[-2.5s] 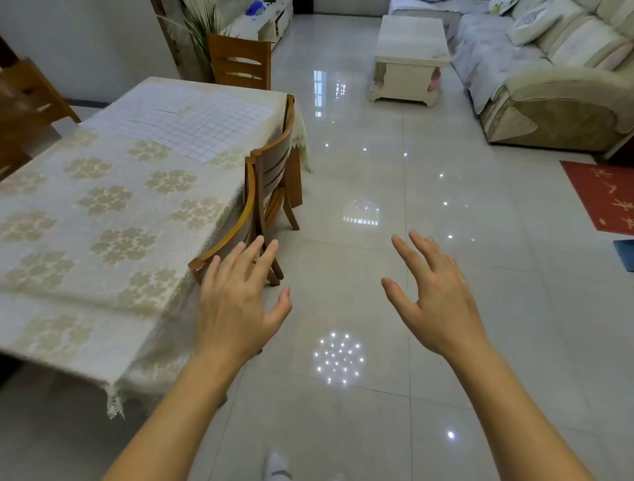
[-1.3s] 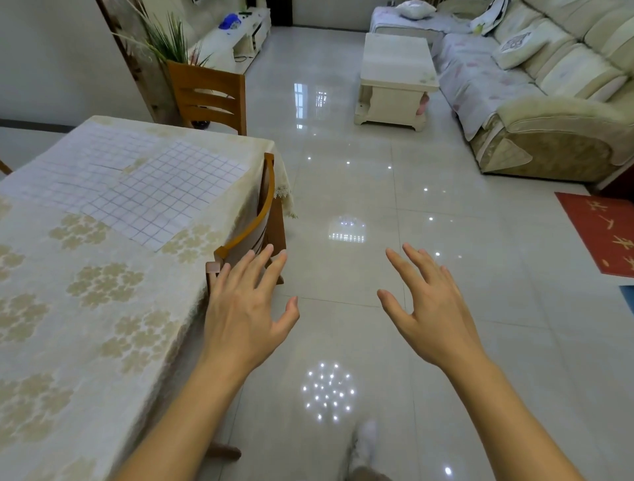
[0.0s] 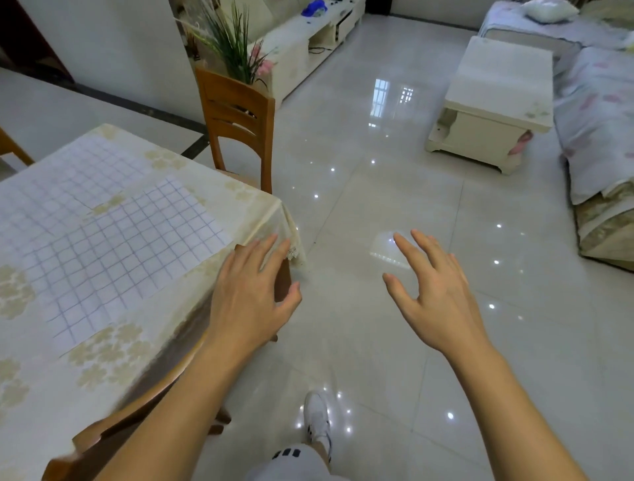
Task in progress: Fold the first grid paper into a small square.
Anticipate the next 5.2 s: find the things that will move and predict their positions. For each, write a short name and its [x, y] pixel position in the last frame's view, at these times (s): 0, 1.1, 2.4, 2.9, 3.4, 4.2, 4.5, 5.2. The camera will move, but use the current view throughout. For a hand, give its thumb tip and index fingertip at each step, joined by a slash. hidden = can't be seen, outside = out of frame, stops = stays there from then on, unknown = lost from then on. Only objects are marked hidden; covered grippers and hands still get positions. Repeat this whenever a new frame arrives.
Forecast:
white grid-patterned sheet: [124, 258] [124, 258] [124, 258] [124, 258] [124, 258] [135, 250] [134, 252] [160, 231]
left hand: [295, 283]/[282, 243] [310, 127]/[291, 116] [164, 173]/[137, 174] [172, 181]/[149, 192] [201, 213]/[179, 225] [213, 226]/[200, 236] [213, 223]/[198, 234] [226, 215]/[208, 218]
right hand: [392, 275]/[398, 239] [341, 113]/[335, 95] [181, 146]/[163, 136] [168, 142]/[146, 139] [183, 181]/[169, 193] [196, 203]/[179, 213] [186, 208]/[176, 214] [195, 178]/[189, 191]

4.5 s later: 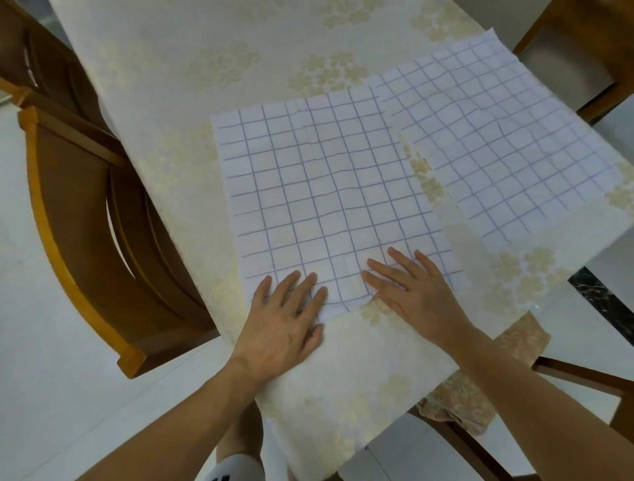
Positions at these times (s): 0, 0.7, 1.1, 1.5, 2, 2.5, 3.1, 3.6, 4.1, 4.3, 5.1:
white grid-patterned sheet: [332, 201] [333, 239] [328, 240] [319, 223] [313, 224] [320, 211] [311, 209] [310, 208] [310, 203] [313, 203] [318, 210]
left hand: [315, 326]/[315, 293] [280, 362]/[301, 323] [269, 340]/[283, 299] [256, 216]/[262, 203] [251, 158]/[262, 152] [288, 180]/[287, 159] [279, 205]/[271, 172] [289, 237]/[282, 202] [302, 271]/[306, 230] [307, 255]/[312, 221] [304, 252]/[303, 215]
right hand: [380, 290]/[369, 270] [423, 329]/[383, 307] [430, 328]/[394, 286] [391, 217]/[352, 169] [357, 169]/[334, 129] [351, 165]/[360, 145] [346, 171]/[361, 146] [364, 210]/[384, 180] [354, 261]/[357, 219] [357, 240]/[349, 211] [360, 243]/[360, 207]

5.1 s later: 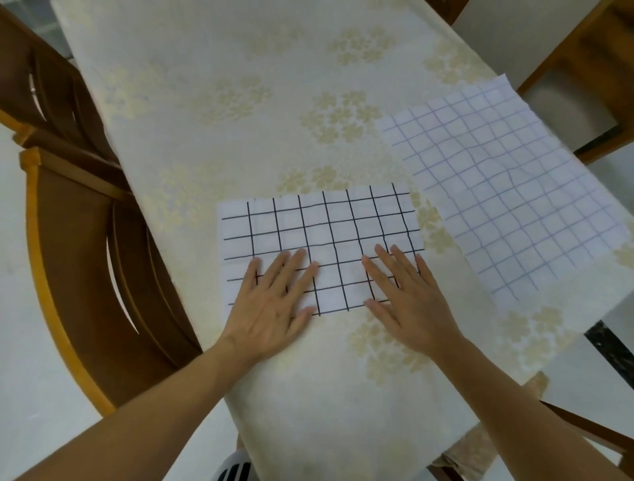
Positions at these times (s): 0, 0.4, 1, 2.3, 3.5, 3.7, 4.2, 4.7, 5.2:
white grid-patterned sheet: [325, 254] [322, 255] [312, 254] [320, 256] [334, 251] [329, 246] [294, 264] [238, 254] [238, 262]
left hand: [311, 305]/[311, 265] [289, 259]/[284, 223] [264, 238]/[246, 199] [401, 224]/[422, 219] [412, 219]/[421, 219] [412, 212]/[415, 212] [353, 212]/[363, 208] [214, 219]/[257, 204] [179, 257]/[216, 256]
right hand: [369, 298]/[370, 258] [353, 237]/[370, 204] [362, 226]/[382, 193] [412, 267]/[433, 252] [430, 254]/[433, 253] [426, 250]/[424, 249] [381, 262]/[381, 250] [239, 289]/[244, 262] [187, 306]/[209, 286]

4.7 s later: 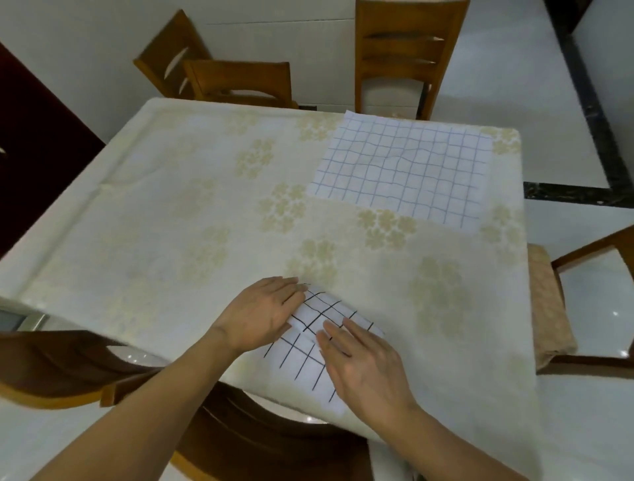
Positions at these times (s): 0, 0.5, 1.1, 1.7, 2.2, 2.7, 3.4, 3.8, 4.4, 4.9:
white grid-patterned sheet: [315, 339] [312, 349] [316, 353] [318, 356] [317, 352] [315, 356] [342, 309] [349, 305] [342, 302] [348, 306]
left hand: [279, 334]/[297, 301] [272, 382]/[295, 359] [321, 332]/[327, 297] [319, 335]/[325, 301] [304, 355]/[312, 316] [310, 301]/[319, 290] [326, 262]/[333, 254] [349, 276]/[350, 252] [327, 272]/[323, 244] [297, 291]/[287, 284]
right hand: [336, 359]/[326, 340] [308, 408]/[308, 382] [324, 339]/[351, 314] [321, 343]/[352, 317] [312, 361]/[343, 327] [371, 331]/[375, 330] [391, 281]/[395, 284] [365, 282]/[383, 258] [356, 291]/[375, 262] [324, 274]/[307, 265]

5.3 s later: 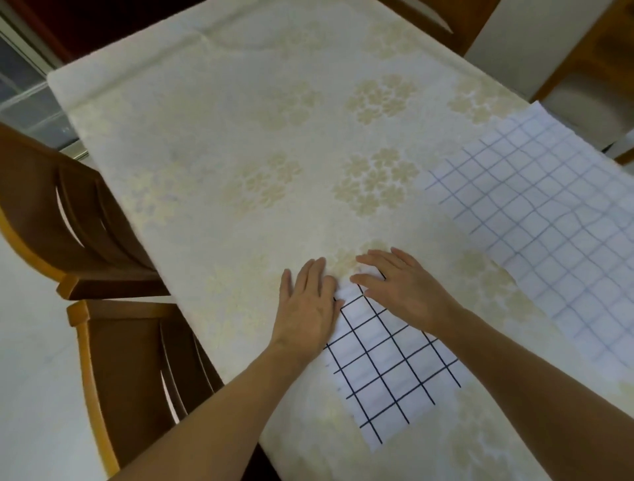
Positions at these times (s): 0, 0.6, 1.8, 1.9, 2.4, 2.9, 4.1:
white grid-patterned sheet: [381, 355] [386, 352] [386, 180] [384, 201] [339, 368] [340, 354] [342, 351]
left hand: [337, 298]/[326, 288] [340, 293]/[329, 280] [343, 191]/[357, 175] [342, 226]/[358, 213] [297, 456]/[312, 447] [308, 346]/[317, 337] [332, 376]/[327, 326]
right hand: [369, 291]/[358, 278] [371, 278]/[369, 274] [422, 178]/[411, 165] [430, 226]/[416, 211] [372, 450]/[362, 440] [374, 341]/[364, 329] [356, 355]/[384, 317]

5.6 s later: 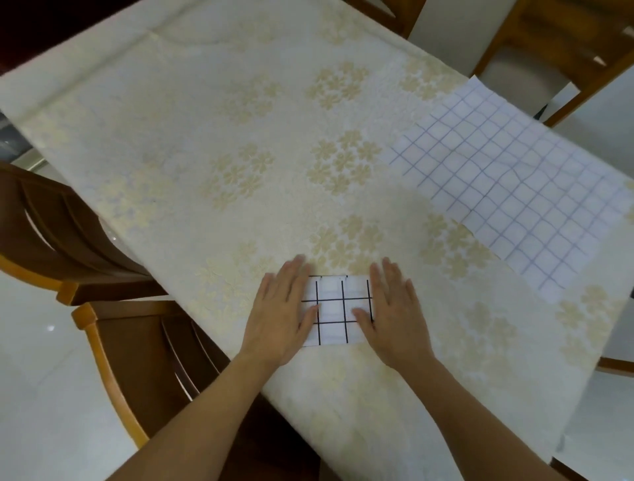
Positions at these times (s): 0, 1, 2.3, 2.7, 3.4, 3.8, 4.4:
white grid-patterned sheet: [335, 310] [333, 309] [327, 380] outside outside outside outside
left hand: [314, 303]/[304, 267] [289, 309]/[278, 311] [247, 358]/[255, 379] outside outside outside outside
right hand: [359, 305]/[379, 269] [377, 306]/[383, 313] [416, 346]/[403, 371] [301, 415]/[312, 445] outside outside outside

